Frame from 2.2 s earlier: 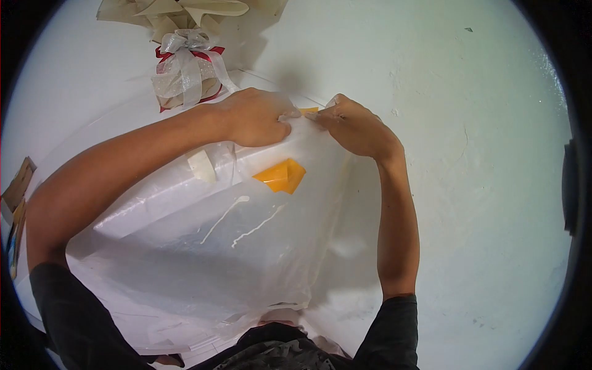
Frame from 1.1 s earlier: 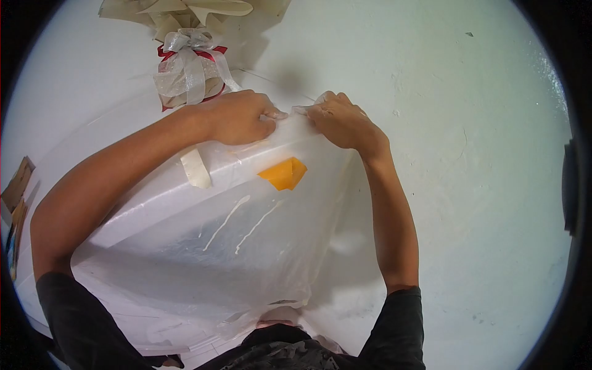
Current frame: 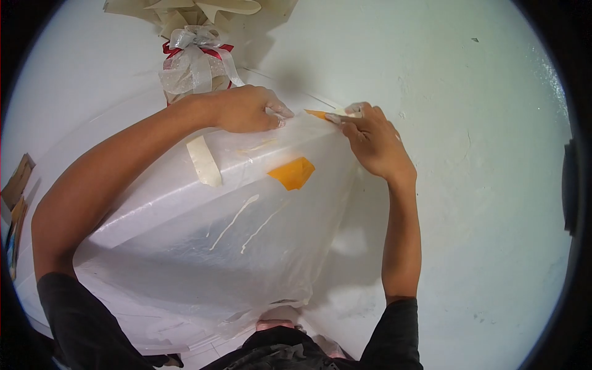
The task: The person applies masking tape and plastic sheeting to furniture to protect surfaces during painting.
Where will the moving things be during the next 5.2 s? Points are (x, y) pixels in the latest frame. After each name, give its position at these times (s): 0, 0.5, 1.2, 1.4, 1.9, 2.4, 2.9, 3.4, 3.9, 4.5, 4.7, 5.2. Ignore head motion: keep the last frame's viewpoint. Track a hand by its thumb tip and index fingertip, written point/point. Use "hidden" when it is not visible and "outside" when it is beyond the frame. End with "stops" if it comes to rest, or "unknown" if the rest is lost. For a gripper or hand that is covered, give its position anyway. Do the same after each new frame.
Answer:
translucent plastic sheet: (236, 233) (235, 232) (211, 243) (216, 248) (229, 247) (233, 244) (237, 236) (241, 242) (235, 244) (220, 241) (223, 245) (223, 245)
orange tape piece: (293, 173) (293, 173) (293, 173) (293, 173) (292, 174) (383, 214) (370, 365) (352, 367) (320, 305) (281, 220) (296, 153) (165, 103)
left hand: (279, 125)/(289, 118) (274, 122)/(290, 103) (215, 52)/(231, 37) (184, 168)/(206, 141) (214, 197)/(206, 159) (198, 189)/(196, 156) (192, 184)/(192, 156) (173, 182)/(173, 152) (173, 181)/(175, 148) (157, 167)/(157, 132) (168, 158)/(169, 112) (131, 169)/(140, 135)
right hand: (351, 128)/(345, 127) (320, 136)/(312, 112) (205, 190)/(206, 167) (211, 182)/(210, 167) (313, 170)/(300, 147) (394, 211)/(394, 203) outside/(443, 333) outside/(472, 330) outside (282, 216)/(284, 199) (296, 165)/(302, 139) (162, 114)/(177, 97)

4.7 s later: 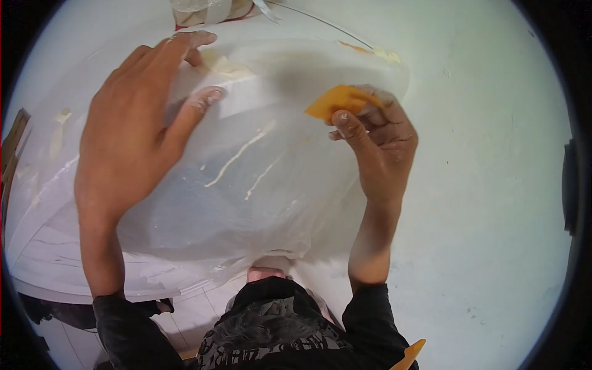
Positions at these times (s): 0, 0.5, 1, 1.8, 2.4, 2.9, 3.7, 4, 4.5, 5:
translucent plastic sheet: (240, 180) (240, 180) (230, 195) (197, 202) (209, 200) (212, 203) (229, 191) stops
orange tape piece: (340, 102) (201, 33) (182, 76) (96, 109) (75, 134) (71, 141) (73, 154) (75, 156) (81, 155) (82, 148)
orange tape piece: (409, 355) (409, 355) (409, 355) (409, 355) (409, 355) (409, 355) (409, 355) (409, 355) (372, 258) (298, 118)
left hand: (203, 90)/(208, 42) (155, 101)/(166, 66) (151, 140)/(159, 117) (75, 178)/(87, 153) (68, 185)/(72, 162) (69, 193)/(61, 162) (62, 217)/(76, 166) (54, 213)/(69, 172) (75, 192)/(82, 142) (161, 144)/(161, 76)
right hand: (338, 113)/(346, 89) (197, 44)/(210, 30) (181, 84)/(194, 74) (94, 112)/(106, 102) (71, 139)/(82, 115) (86, 159)/(88, 125) (74, 114)/(80, 93) (86, 155)/(84, 126) (245, 344)/(245, 341) (309, 134)/(305, 128)

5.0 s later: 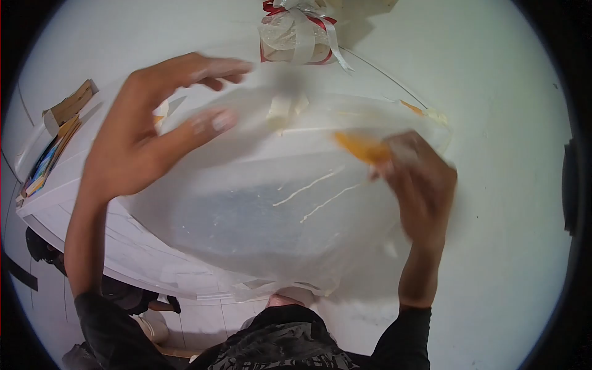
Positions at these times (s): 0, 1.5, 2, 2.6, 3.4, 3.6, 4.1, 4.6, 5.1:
orange tape piece: (363, 148) (318, 90) (324, 100) (323, 103) (317, 96) (328, 91) stops
left hand: (232, 129)/(243, 71) (287, 111)/(300, 99) (296, 126)/(311, 107) (242, 165)/(253, 111) (206, 175)/(213, 122) (210, 171)/(217, 121) (245, 163)/(241, 123) (135, 215)/(119, 199) (172, 245)/(161, 236)
right hand: (377, 158)/(372, 152) (321, 102)/(318, 94) (325, 62)/(328, 54) (337, 86)/(325, 84) (330, 129)/(333, 109) (329, 138)/(333, 120) (325, 149)/(332, 133) (379, 324)/(371, 307) (390, 215)/(405, 205)

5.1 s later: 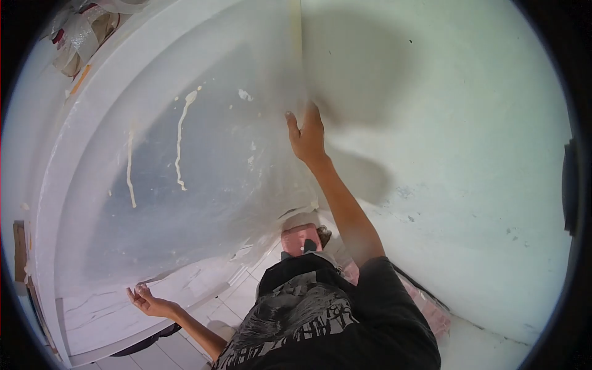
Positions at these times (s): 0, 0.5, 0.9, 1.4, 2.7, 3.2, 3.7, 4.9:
translucent plastic sheet: (190, 176) (189, 180) (188, 184) (191, 178) (175, 185) (175, 182) (177, 180) (177, 148)
left hand: (138, 288)/(129, 287) (150, 283)/(153, 282) (161, 279)/(163, 278) (169, 280)/(170, 278) (203, 271)/(205, 273) (198, 270)/(200, 271) (199, 270)/(201, 272) (301, 178)/(301, 176)
right hand: (294, 113)/(305, 91) (302, 128)/(305, 120) (303, 130)/(304, 122) (313, 140)/(313, 130) (299, 190)/(303, 177) (295, 163)/(304, 158) (315, 165)/(317, 165) (355, 262)/(360, 255)

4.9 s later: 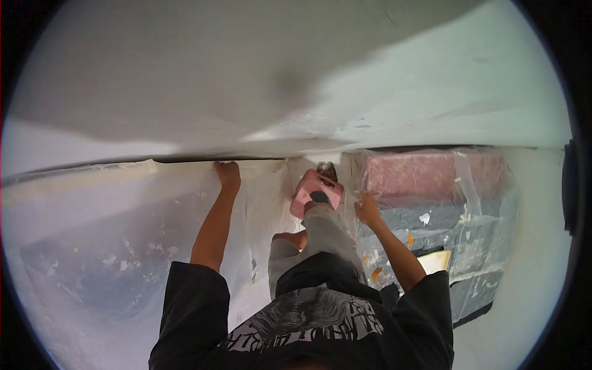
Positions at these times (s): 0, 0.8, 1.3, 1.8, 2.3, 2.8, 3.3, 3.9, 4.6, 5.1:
translucent plastic sheet: (134, 250) (116, 243) (118, 242) (234, 226) stops
roll of orange tape: hidden hidden hidden (376, 274) (376, 274) (380, 278) (380, 265) (350, 257) (316, 262) (295, 271)
left hand: (234, 172)/(232, 169) (226, 172)/(221, 163) (224, 169)/(214, 159) (217, 161)/(209, 155) (271, 168)/(256, 155) (309, 194)/(306, 185) (349, 255)/(352, 250) (346, 268)/(349, 262) (311, 265)/(313, 263) (287, 265)/(289, 265)
right hand: (356, 203)/(357, 192) (364, 217)/(364, 211) (372, 214)/(373, 210) (384, 245)/(386, 242) (373, 260)/(374, 259) (375, 273)/(383, 275) (377, 271)/(379, 271) (347, 269)/(350, 265) (336, 254)/(337, 250) (318, 219)/(320, 209)

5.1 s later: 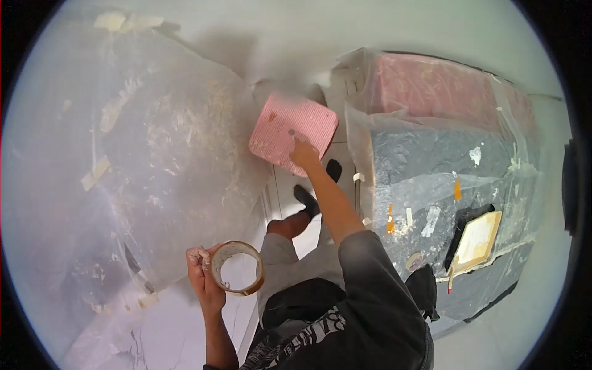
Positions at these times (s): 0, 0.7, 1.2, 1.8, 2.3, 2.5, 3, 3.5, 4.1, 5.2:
roll of orange tape: (238, 268) (261, 299) (280, 332) (261, 352) (265, 357) (266, 356) (267, 80) outside hidden hidden
pink plastic stool: (292, 132) (310, 167) (318, 201) (320, 224) (300, 199) (300, 199) (300, 199) (300, 199) hidden hidden
left hand: (206, 256)/(211, 255) (232, 292)/(232, 290) (257, 333)/(256, 332) (238, 358)/(238, 354) (244, 367)/(244, 364) (236, 366)/(235, 364) (198, 35)/(197, 35) outside unknown
right hand: (295, 153)/(299, 136) (302, 190)/(309, 178) (311, 227)/(320, 212) (317, 242)/(322, 237) outside outside (255, 68)/(294, 12) outside unknown

